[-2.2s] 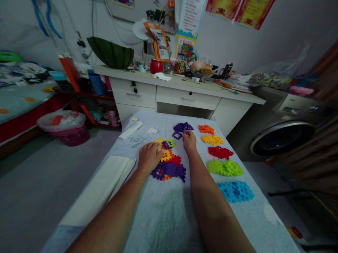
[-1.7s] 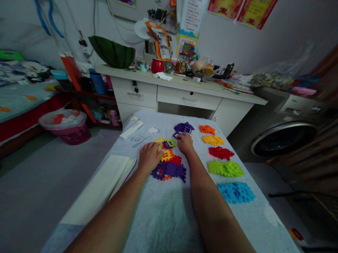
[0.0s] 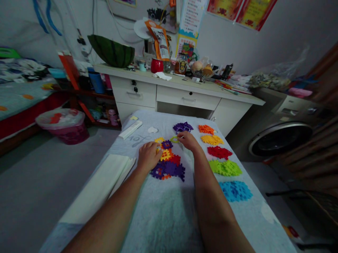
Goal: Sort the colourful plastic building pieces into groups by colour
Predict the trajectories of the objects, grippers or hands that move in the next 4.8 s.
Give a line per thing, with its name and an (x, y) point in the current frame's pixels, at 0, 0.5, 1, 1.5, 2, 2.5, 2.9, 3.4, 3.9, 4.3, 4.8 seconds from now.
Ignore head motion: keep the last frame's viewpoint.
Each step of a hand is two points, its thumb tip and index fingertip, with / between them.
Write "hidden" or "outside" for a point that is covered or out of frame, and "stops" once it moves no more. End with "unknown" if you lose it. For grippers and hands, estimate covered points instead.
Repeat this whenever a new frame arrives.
lime green frame piece: (175, 140) (202, 156) (212, 165) hidden hidden hidden hidden hidden hidden hidden hidden
small purple piece: (167, 144) (167, 144) (167, 144) (167, 144) (169, 145) (182, 134) (182, 132) hidden hidden hidden hidden
yellow building piece: (160, 141) (160, 141) (160, 141) (160, 141) (160, 141) (160, 141) (160, 141) (163, 142) (171, 136) (175, 143) (180, 141)
right hand: (179, 139)/(176, 140) (207, 153)/(204, 153) (214, 159)/(209, 158) (180, 152)/(175, 149) (173, 147)/(172, 142) (182, 135)/(184, 132) (186, 137)/(186, 133) (164, 143)/(165, 138) (173, 137)/(170, 134) (176, 147)/(175, 144) (180, 145)/(181, 139)

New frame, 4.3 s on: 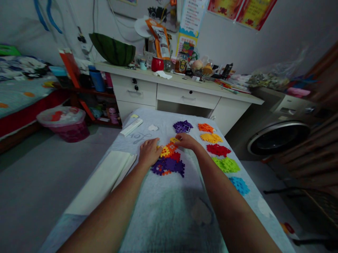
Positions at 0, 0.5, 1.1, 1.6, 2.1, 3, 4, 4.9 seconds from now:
yellow building piece: (175, 141) (180, 138) (209, 134) hidden hidden hidden hidden hidden
orange square piece: (171, 147) (171, 147) (171, 147) (171, 147) (171, 146) (179, 145) (206, 126) (206, 127)
right hand: (176, 144)/(175, 141) (179, 142)/(181, 137) (210, 137)/(211, 133) (197, 135)/(197, 132) (177, 149)/(169, 144) (183, 151)/(181, 143) (209, 129)/(210, 127) (187, 134)/(185, 132)

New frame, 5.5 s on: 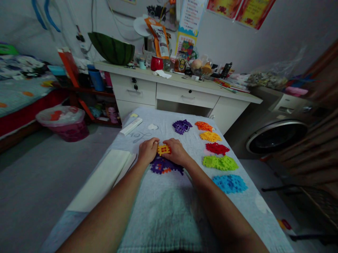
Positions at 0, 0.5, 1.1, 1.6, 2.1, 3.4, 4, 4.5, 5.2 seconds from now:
yellow window square piece: (164, 150) (212, 134) (213, 136) (212, 137) hidden hidden hidden hidden hidden
orange square piece: hidden (167, 150) (167, 150) (167, 150) (167, 149) (184, 142) (203, 125) stops
right hand: (163, 155)/(163, 143) (211, 135)/(212, 132) (215, 136)/(215, 135) (187, 147)/(184, 143) (169, 151)/(168, 143) (185, 146)/(185, 141) (205, 128)/(206, 125) (208, 126)/(207, 124) (178, 158)/(176, 150)

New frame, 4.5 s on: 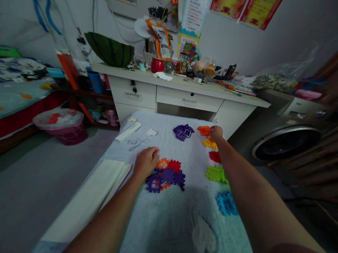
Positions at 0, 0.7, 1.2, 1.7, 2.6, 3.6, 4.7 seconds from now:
red square piece: (174, 166) (174, 165) (184, 156) (183, 164) (215, 155) (213, 156) (216, 159)
left hand: (157, 154)/(160, 151) (158, 157)/(161, 153) (163, 162)/(165, 157) (161, 159)/(163, 156) (161, 159)/(163, 156) (161, 160)/(162, 156) (163, 162)/(161, 155)
right hand: (211, 131)/(210, 129) (179, 170)/(176, 160) (187, 161)/(184, 158) (180, 169)/(181, 162) (221, 154)/(217, 150) (215, 159)/(211, 156) (171, 184)/(170, 169)

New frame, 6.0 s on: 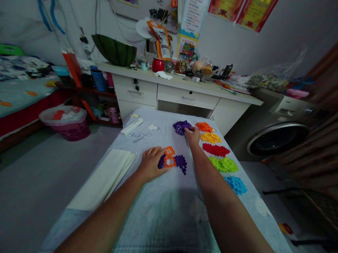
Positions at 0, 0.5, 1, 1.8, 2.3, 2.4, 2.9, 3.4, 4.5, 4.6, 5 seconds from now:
purple building piece: (180, 161) (180, 161) (180, 160) (187, 133) (187, 132) (186, 131) hidden hidden hidden hidden hidden
purple window square piece: (161, 162) (161, 162) (157, 165) (157, 158) (158, 157) (157, 157) (159, 156) (177, 142) (185, 132) (184, 128) (183, 125)
left hand: (169, 168)/(167, 151) (167, 169)/(165, 150) (160, 178)/(161, 152) (161, 163)/(162, 153) (160, 162)/(162, 149) (157, 162)/(161, 148) (156, 161)/(158, 146) (162, 160)/(161, 148) (163, 165)/(163, 153) stops
right hand: (186, 129)/(189, 128) (186, 136)/(186, 133) (181, 168)/(178, 155) (183, 137)/(187, 133) (186, 135)/(189, 131) (185, 137)/(187, 133) (161, 162)/(159, 153) (180, 141)/(178, 146) (182, 137)/(184, 133) (183, 132)/(185, 129) (185, 127)/(185, 124)

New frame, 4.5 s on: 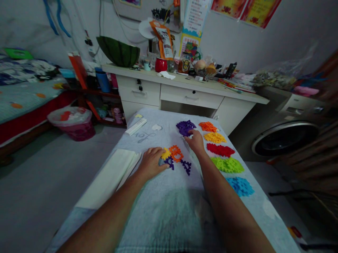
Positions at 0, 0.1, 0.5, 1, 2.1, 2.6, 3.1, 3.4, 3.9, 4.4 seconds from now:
purple window square piece: (189, 132) (188, 128) (187, 125) (186, 127) hidden hidden hidden hidden hidden hidden
purple triangle piece: (186, 167) (186, 167) (186, 167) (186, 167) (186, 160) (189, 161) (186, 140) (185, 133) (187, 132) (186, 131)
purple triangle piece: (170, 162) (170, 162) (170, 162) (170, 162) (167, 155) (167, 155) (167, 158) (167, 157) (166, 156) (165, 151)
left hand: (167, 165)/(167, 153) (167, 165)/(167, 153) (167, 164)/(167, 153) (167, 164)/(166, 152) (165, 157)/(167, 153) (164, 155)/(167, 151) (161, 156)/(166, 154) (162, 159)/(167, 153) (165, 157)/(166, 154) (165, 153)/(164, 154)
right hand: (186, 137)/(188, 133) (187, 131)/(189, 129) (188, 126)/(189, 124) (185, 145)/(185, 143) (191, 158)/(186, 155) (195, 167)/(189, 161) (188, 145)/(186, 139) (186, 138)/(185, 133) (187, 136)/(186, 132) (172, 150)/(170, 149)

